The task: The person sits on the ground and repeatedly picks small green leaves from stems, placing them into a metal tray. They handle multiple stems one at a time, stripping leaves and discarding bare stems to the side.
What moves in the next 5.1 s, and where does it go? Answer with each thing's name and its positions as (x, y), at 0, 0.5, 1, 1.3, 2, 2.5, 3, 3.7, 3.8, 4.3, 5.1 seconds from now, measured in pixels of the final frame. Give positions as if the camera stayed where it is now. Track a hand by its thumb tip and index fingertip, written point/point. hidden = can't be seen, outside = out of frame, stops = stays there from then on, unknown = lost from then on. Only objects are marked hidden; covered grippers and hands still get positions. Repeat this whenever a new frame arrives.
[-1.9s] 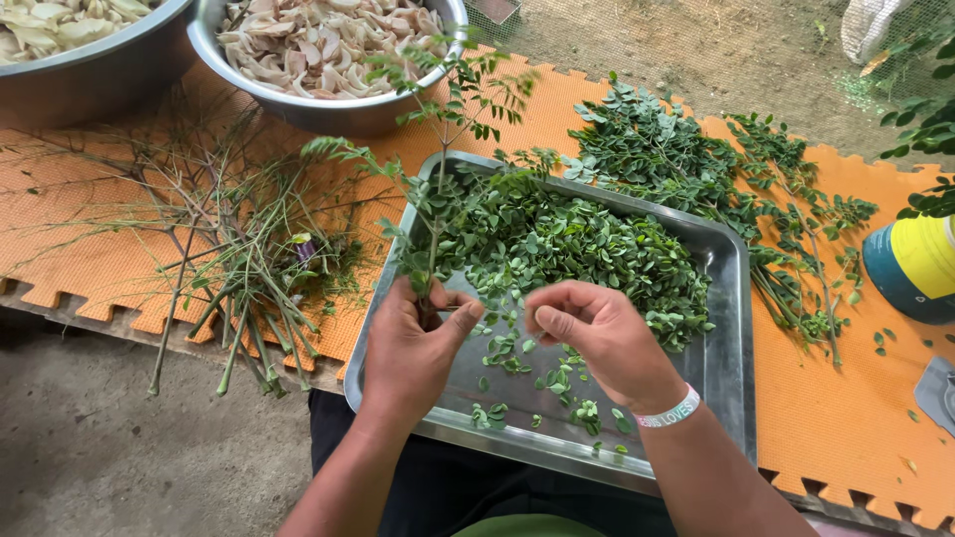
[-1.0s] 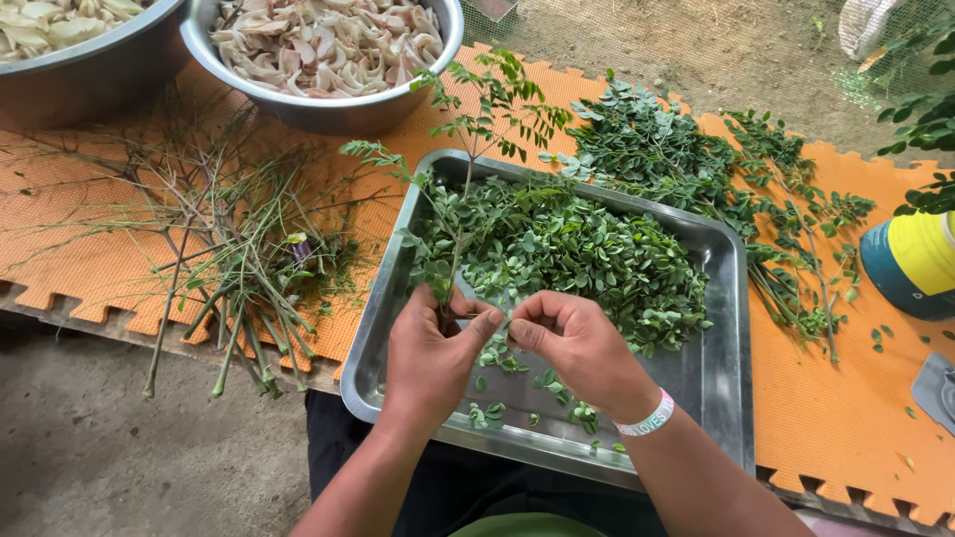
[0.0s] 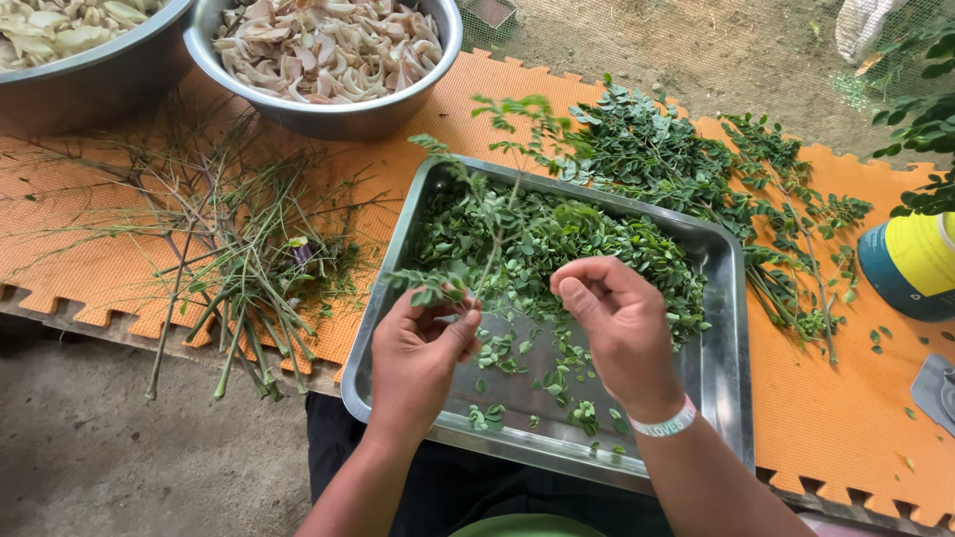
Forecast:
leafy moringa sprig: (504, 216) (544, 239) (554, 252) (536, 268) (438, 210) (418, 276) (424, 287) (423, 288) (423, 288) (422, 307) (422, 305)
left hand: (474, 314)/(469, 303) (493, 327)/(491, 320) (491, 329)/(492, 330) (488, 327)/(487, 324) (461, 302)/(460, 279) (489, 284)/(497, 270) (500, 287)/(500, 273) (503, 293)/(478, 254) (500, 292)/(484, 256) (511, 300)/(494, 256) (508, 296)/(497, 271)
right hand: (564, 284)/(558, 277) (505, 307)/(505, 300) (501, 328)/(502, 318) (539, 313)/(543, 299) (556, 289)/(542, 282) (596, 272)/(606, 259) (545, 304)/(532, 302) (546, 325)/(540, 324) (550, 324)/(538, 307) (524, 324)/(520, 311) (543, 333)/(540, 309)

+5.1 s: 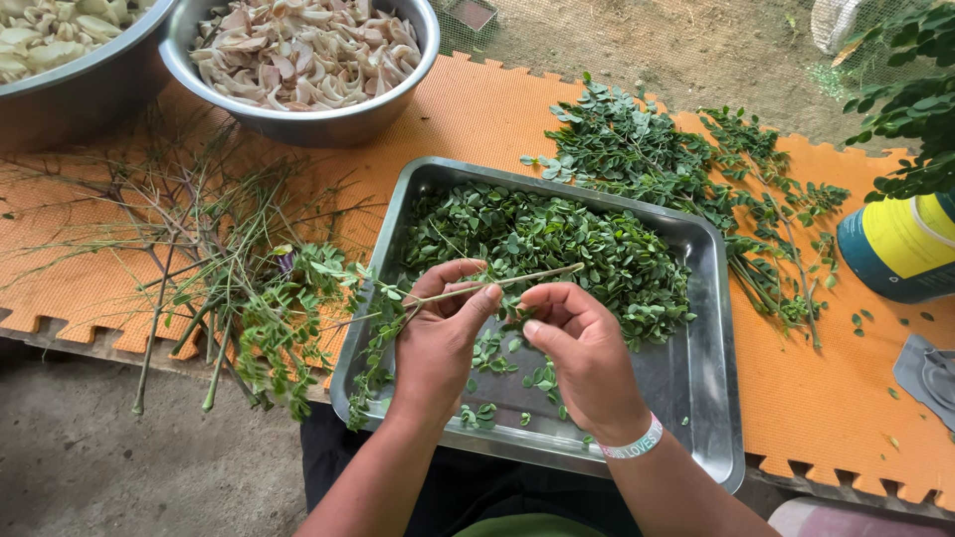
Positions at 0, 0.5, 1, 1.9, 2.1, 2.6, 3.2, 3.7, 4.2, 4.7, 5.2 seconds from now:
leafy moringa sprig: (410, 304) (413, 305) (378, 317) (375, 338) (387, 337) (386, 328) (393, 332) (394, 327) (383, 320) (398, 317) (393, 313)
left hand: (495, 292)/(483, 268) (500, 302)/(478, 265) (455, 300)/(451, 279) (452, 309)/(447, 295) (468, 311)/(465, 298) (463, 303)/(458, 288) (473, 306)/(469, 292) (473, 307)/(472, 293) (463, 298)/(453, 278) (486, 324)/(414, 247) (482, 318)/(408, 245)
right hand: (530, 327)/(526, 304) (539, 313)/(533, 295) (525, 254)/(525, 247) (490, 333)/(482, 316) (495, 336)/(496, 334) (505, 334)/(501, 326) (485, 338)/(487, 338) (488, 333)/(476, 322) (506, 340)/(491, 330) (521, 335)/(505, 335) (517, 328)/(503, 317)

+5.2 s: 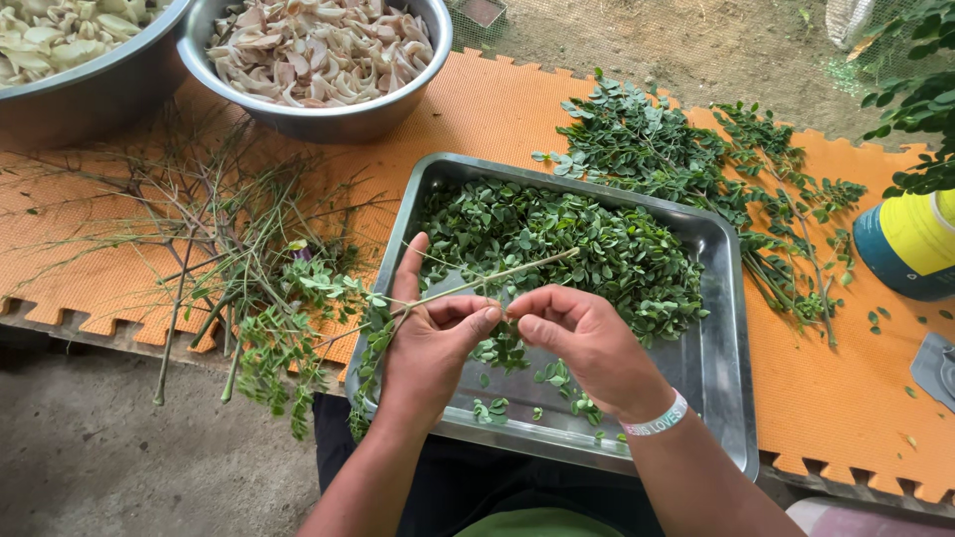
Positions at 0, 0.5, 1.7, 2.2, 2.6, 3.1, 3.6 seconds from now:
left hand: (493, 312)/(420, 239) (499, 311)/(427, 242) (478, 297)/(424, 245) (497, 307)/(432, 241) (497, 306)/(434, 245) (486, 301)/(421, 245) (495, 299)/(437, 246)
right hand: (528, 323)/(514, 312) (514, 328)/(505, 319) (527, 329)/(509, 311) (526, 323)/(518, 318) (517, 322)/(512, 309) (529, 336)/(528, 330) (506, 329)/(495, 321)

